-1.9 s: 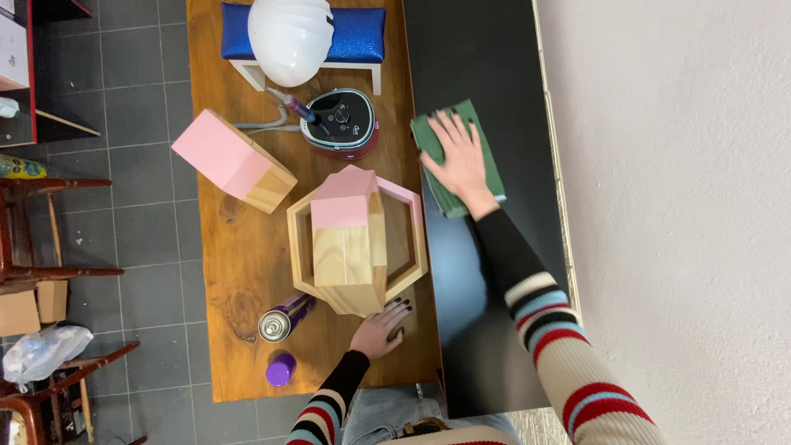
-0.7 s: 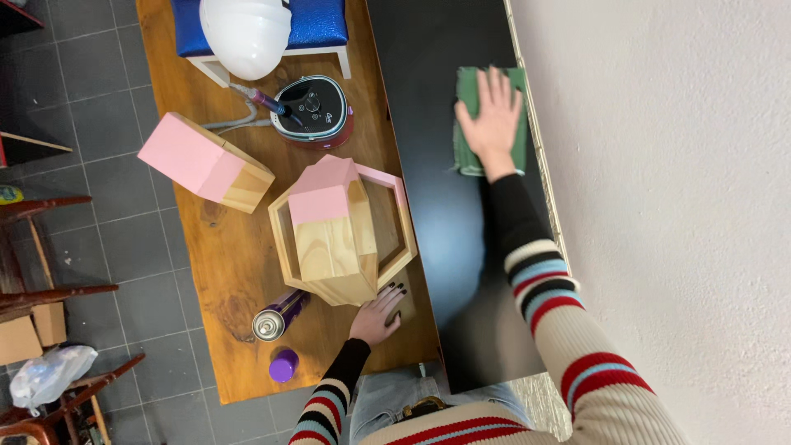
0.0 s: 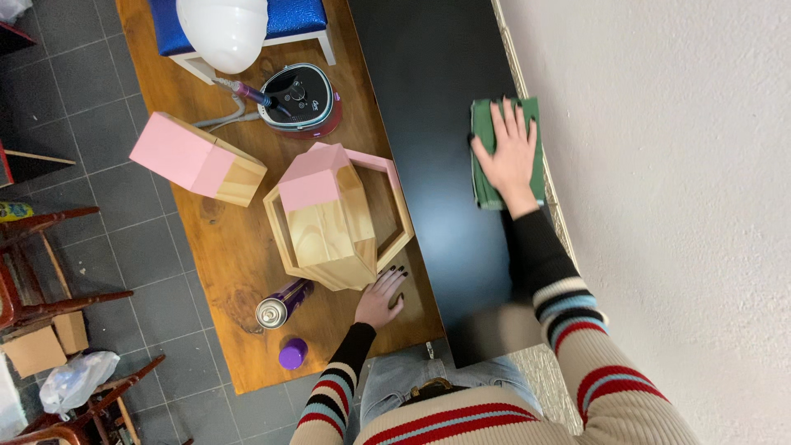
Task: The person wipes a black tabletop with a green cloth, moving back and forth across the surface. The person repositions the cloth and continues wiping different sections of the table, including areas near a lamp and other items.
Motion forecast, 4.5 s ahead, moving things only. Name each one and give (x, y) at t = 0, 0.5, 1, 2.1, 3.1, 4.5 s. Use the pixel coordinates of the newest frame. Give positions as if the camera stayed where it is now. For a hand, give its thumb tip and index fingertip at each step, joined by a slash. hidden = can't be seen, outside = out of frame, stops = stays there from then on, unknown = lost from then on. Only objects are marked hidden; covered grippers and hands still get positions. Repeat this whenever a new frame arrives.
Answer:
green cloth: (507, 152) (440, 212) (495, 168) (473, 277) (550, 265) (548, 333)
left hand: (399, 296)/(406, 276) (402, 298)/(407, 277) (408, 299)/(408, 277) (418, 312)/(409, 290) (387, 323)/(393, 302) (383, 322)/(387, 300)
right hand: (468, 139)/(484, 106) (405, 219)/(404, 184) (466, 149)/(486, 118) (438, 291)/(426, 256) (515, 250)/(532, 219) (519, 305)/(546, 283)

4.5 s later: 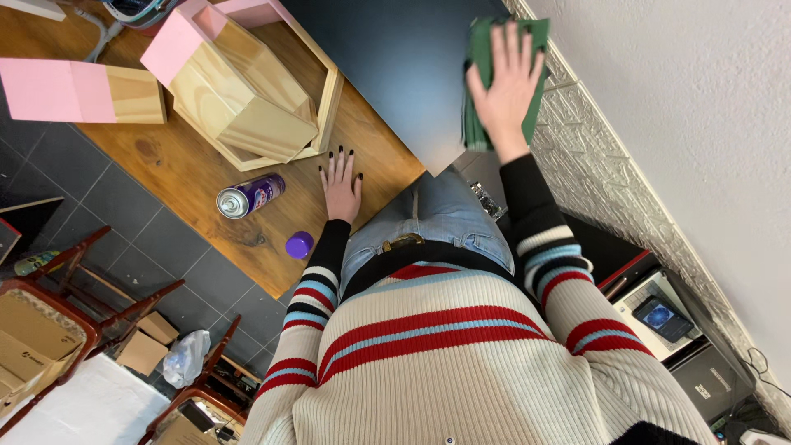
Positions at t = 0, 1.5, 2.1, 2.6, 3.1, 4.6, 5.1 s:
green cloth: (506, 83) (497, 74) (507, 72) outside outside outside (439, 28)
left hand: (360, 176)/(352, 153) (360, 175)/(354, 152) (356, 168)/(349, 144) (366, 165)/(345, 142) stops
right hand: (461, 66)/(484, 26) (453, 68)/(466, 25) (465, 91)/(462, 46) outside outside outside (399, 49)/(386, 5)

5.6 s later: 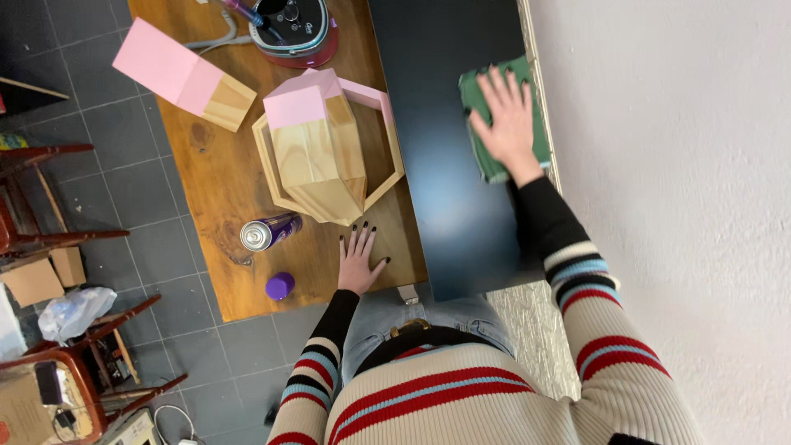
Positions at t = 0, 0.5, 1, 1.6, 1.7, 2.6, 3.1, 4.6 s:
green cloth: (503, 119) (493, 8) (417, 20) outside outside outside outside (413, 52)
right hand: (468, 112)/(475, 76) outside (378, 17)/outside outside outside outside outside (373, 55)/(370, 14)

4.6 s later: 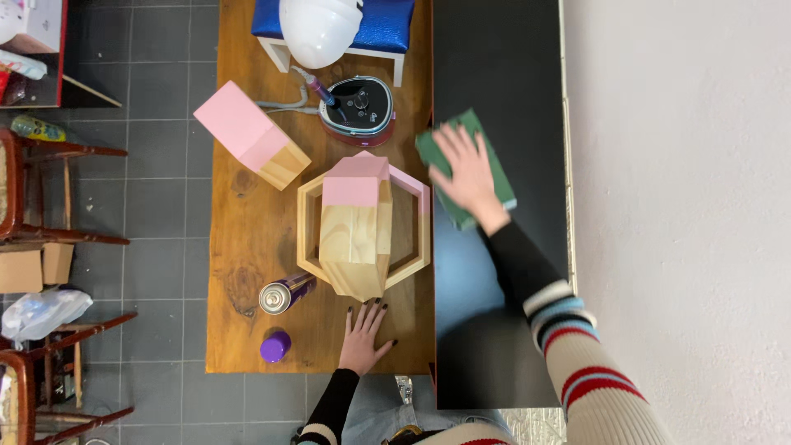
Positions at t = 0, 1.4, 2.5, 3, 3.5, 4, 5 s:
green cloth: (465, 168) (501, 115) (455, 113) (463, 212) (466, 191) (528, 121) (499, 218)
right hand: (428, 163)/(434, 129) (472, 99)/(488, 69) (420, 109)/(425, 77) (426, 220)/(426, 184) (428, 198)/(428, 164) (491, 112)/(503, 77) (458, 226)/(457, 189)

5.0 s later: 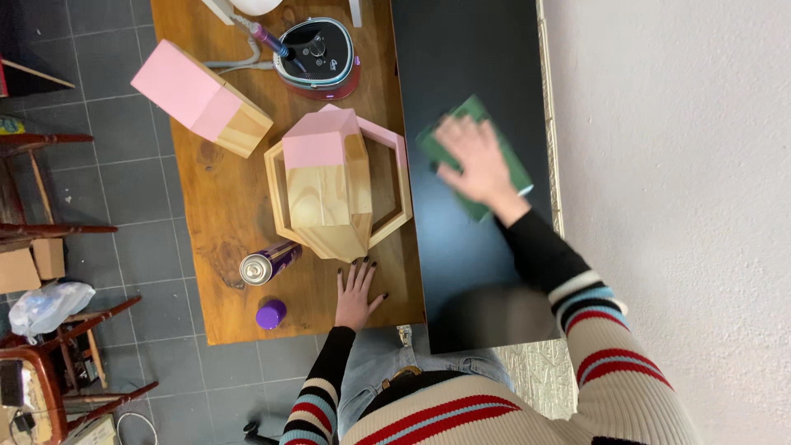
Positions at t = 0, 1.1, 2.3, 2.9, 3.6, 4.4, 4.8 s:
green cloth: (475, 158) (454, 252) (454, 330) (512, 328) (526, 322) (517, 90) (449, 114)
right hand: (432, 173)/(428, 132) (415, 256)/(415, 222) (416, 327)/(423, 294) (487, 303)/(512, 281) (494, 305)/(513, 277) (485, 73)/(500, 37) (410, 106)/(422, 66)

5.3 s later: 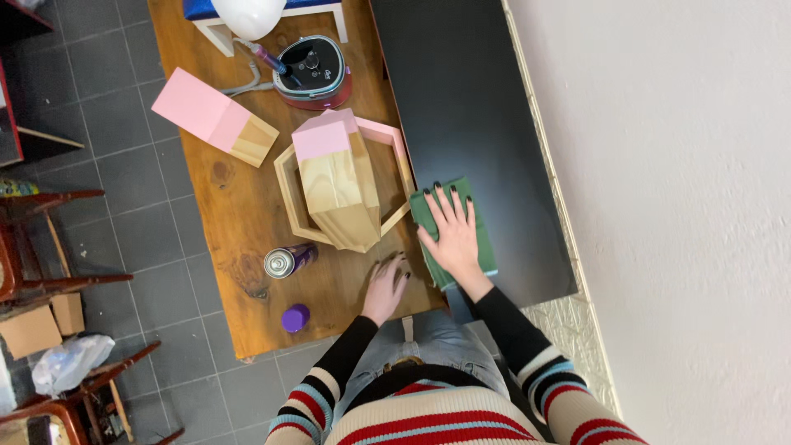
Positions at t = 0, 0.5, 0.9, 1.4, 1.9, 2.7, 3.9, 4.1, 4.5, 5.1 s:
green cloth: (452, 232) (443, 274) (399, 283) (329, 360) (273, 429) outside outside outside outside outside
left hand: (406, 275)/(400, 251) (426, 266)/(425, 257) (391, 293)/(389, 282) (333, 383)/(280, 373) (265, 444)/outside outside outside outside outside outside
right hand: (417, 227)/(424, 194) (430, 258)/(431, 230) (416, 293)/(398, 267) (368, 343)/(347, 339) (289, 405)/(258, 410) outside outside outside outside outside

